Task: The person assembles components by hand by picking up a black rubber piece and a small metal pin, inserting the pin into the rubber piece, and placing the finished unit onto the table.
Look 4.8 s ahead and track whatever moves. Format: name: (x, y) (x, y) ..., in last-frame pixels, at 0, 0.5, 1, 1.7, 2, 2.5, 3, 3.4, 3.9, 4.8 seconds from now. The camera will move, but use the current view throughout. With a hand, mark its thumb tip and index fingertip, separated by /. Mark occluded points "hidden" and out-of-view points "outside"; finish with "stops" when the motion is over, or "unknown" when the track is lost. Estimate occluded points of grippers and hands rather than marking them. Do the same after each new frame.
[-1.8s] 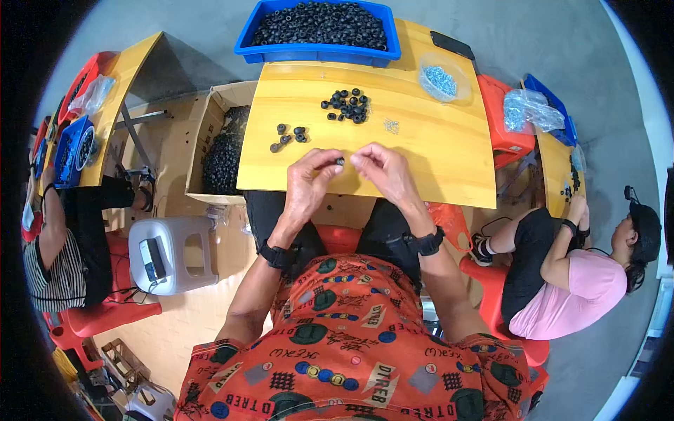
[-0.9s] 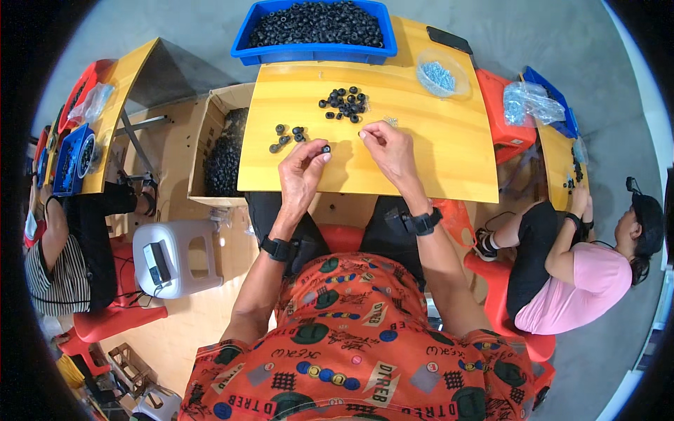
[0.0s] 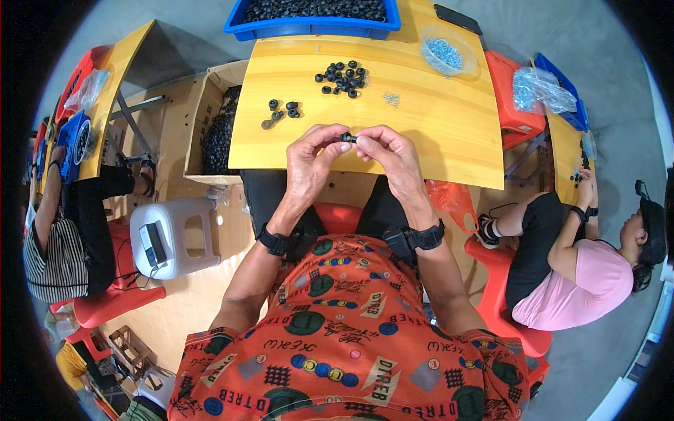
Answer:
black rubber piece: (345, 137) (346, 141) (346, 148) (343, 157) (341, 156) (337, 163) (344, 167) (338, 178) (256, 109) (263, 109)
black rubber cap: (354, 139) (351, 141) (350, 149) hidden hidden hidden (348, 168) hidden hidden hidden
left hand: (343, 149)/(344, 134) (344, 151)/(345, 136) (337, 156)/(343, 142) (333, 160)/(345, 148) (335, 165)/(342, 151) (337, 173)/(339, 157) (338, 175)/(346, 160) (338, 185)/(345, 171) (257, 120)/(255, 105) (321, 100)/(325, 84)
right hand: (360, 142)/(355, 140) (359, 140)/(354, 143) (355, 148)/(354, 153) (351, 154)/(345, 145) (351, 154)/(345, 144) (350, 156)/(336, 151) (356, 163)/(345, 149) (347, 171)/(341, 158) (354, 152)/(347, 146) (357, 105)/(358, 90)

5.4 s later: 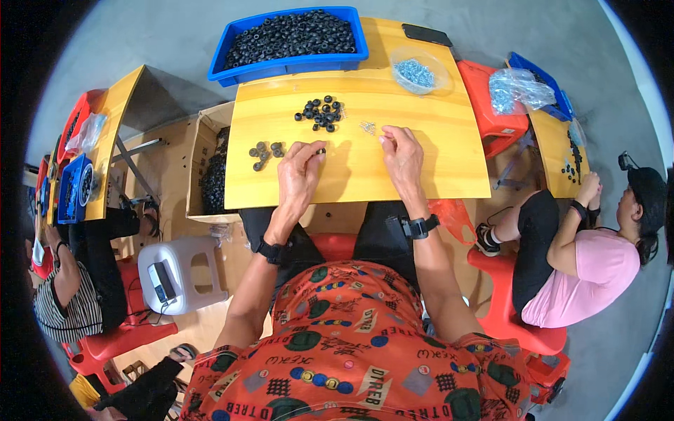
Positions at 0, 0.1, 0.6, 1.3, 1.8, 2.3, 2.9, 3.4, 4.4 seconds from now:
black rubber piece: (321, 152) (325, 156) (324, 157) (324, 141) hidden hidden (332, 151) (327, 156) (307, 154)
small metal pin: hidden hidden hidden (376, 129) (361, 135) (370, 136) (352, 153) (336, 157) hidden
left hand: (319, 161)/(321, 149) (324, 166)/(325, 153) (324, 166)/(322, 154) (328, 144)/(330, 135) (358, 140)/(358, 137) (353, 136)/(349, 133) (325, 157)/(329, 143) (318, 164)/(325, 150) (304, 162)/(306, 149)
right hand: (383, 142)/(384, 133) (377, 139)/(379, 131) (380, 138)/(381, 136) (378, 134)/(379, 130) (365, 139)/(364, 136) (372, 143)/(375, 134) (355, 161)/(355, 154) (344, 167)/(342, 161) (352, 185)/(348, 180)

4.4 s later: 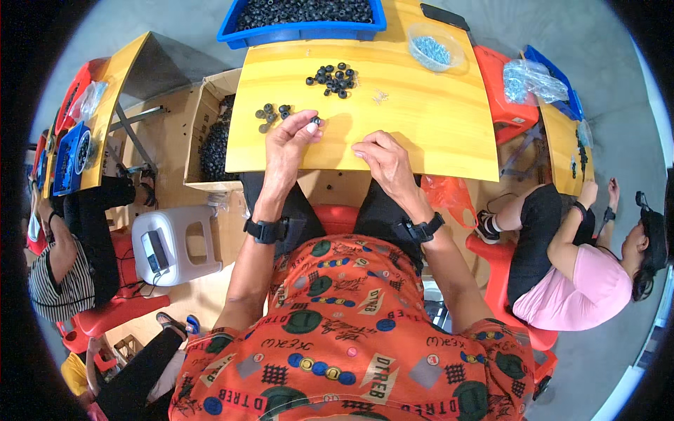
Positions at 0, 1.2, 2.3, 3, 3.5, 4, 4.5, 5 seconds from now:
black rubber piece: (316, 121) (311, 130) (335, 138) (337, 142) (337, 145) (336, 150) (336, 158) (333, 160)
black rubber cap: hidden hidden (350, 137) (343, 142) (341, 145) (340, 151) (340, 158) (338, 159)
left hand: (313, 128)/(315, 116) (311, 139)/(309, 127) (334, 150)/(332, 133) (337, 153)/(336, 137) (335, 156)/(337, 142) (329, 160)/(335, 142) (331, 170)/(340, 153) (324, 168)/(333, 155)
right hand: (360, 156)/(357, 150) (327, 105)/(325, 99) (356, 139)/(351, 135) (348, 141)/(344, 140) (345, 145)/(342, 143) (344, 148)/(338, 138) (343, 158)/(337, 142) (341, 157)/(341, 159)

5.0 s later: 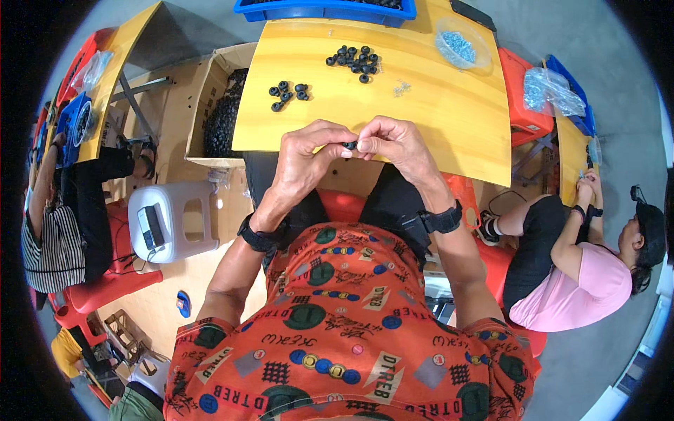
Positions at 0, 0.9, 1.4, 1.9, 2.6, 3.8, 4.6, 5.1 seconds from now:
black rubber piece: (350, 145) (346, 161) (313, 113) hidden hidden hidden hidden hidden
pile of black rubber pieces: (355, 60) (355, 60) (355, 60) (355, 60) (355, 60) (353, 68) (357, 85) (357, 85)
left hand: (340, 153)/(351, 140) (341, 168)/(351, 156) (309, 128)/(312, 110) (284, 97)/(275, 83) (211, 86)/(207, 77) (363, 87)/(366, 70) (321, 52)/(332, 36) (309, 99)/(321, 83)
right hand: (359, 143)/(359, 145) (352, 159)/(341, 146) (359, 127)/(347, 123) (382, 126)/(380, 120) (380, 128)/(380, 125) stops

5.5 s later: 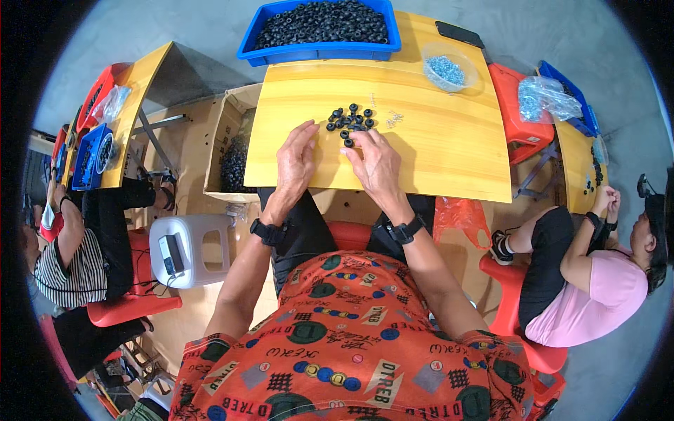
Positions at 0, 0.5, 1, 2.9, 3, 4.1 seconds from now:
small metal pin: (324, 72) (324, 72) (320, 134) hidden hidden hidden
black rubber piece: (349, 142) (334, 154) (294, 158) (324, 149) (324, 149) (344, 165)
black rubber cap: hidden hidden hidden (368, 132) (367, 132) (353, 164)
left hand: (308, 146)/(315, 129) (342, 163)/(338, 153) (305, 164)/(302, 154) (330, 160)/(327, 146) (330, 160)/(327, 147) (350, 175)/(348, 161)
right hand: (349, 149)/(353, 139) (348, 163)/(348, 149) (326, 145)/(322, 133) (375, 138)/(376, 134) (373, 138)/(375, 135) (357, 164)/(355, 163)

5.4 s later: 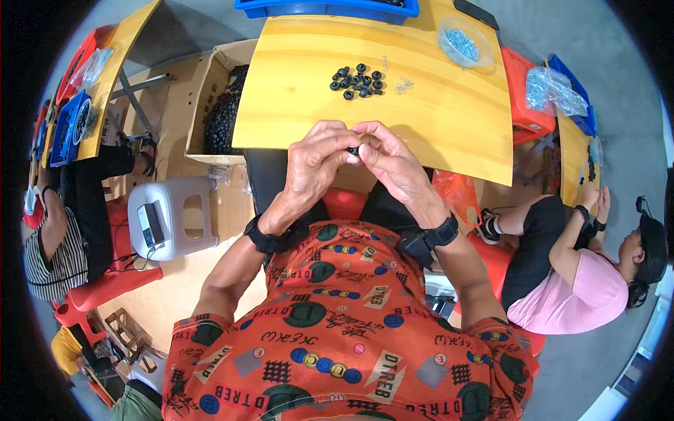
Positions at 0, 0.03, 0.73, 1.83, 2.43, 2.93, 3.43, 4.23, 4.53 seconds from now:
black rubber piece: (353, 152) (353, 152) (285, 100) (286, 91) stops
black rubber piece: hidden hidden (349, 93) hidden (350, 98) (360, 108) (352, 110) (347, 106) (347, 106)
left hand: (353, 158)/(358, 145) (352, 159)/(357, 146) (283, 106)/(285, 93) (348, 107)/(350, 96) (346, 111)/(344, 91) (354, 118)/(356, 103) (351, 122)/(352, 109) (347, 116)/(349, 102) (347, 116)/(347, 103)
right hand: (361, 146)/(352, 133) (359, 147)/(352, 135) (382, 129)/(381, 125) (385, 102)/(385, 96) (394, 115)/(395, 109) (363, 117)/(364, 110) (393, 104)/(395, 100) (403, 99)/(404, 95) (407, 100)/(408, 95)

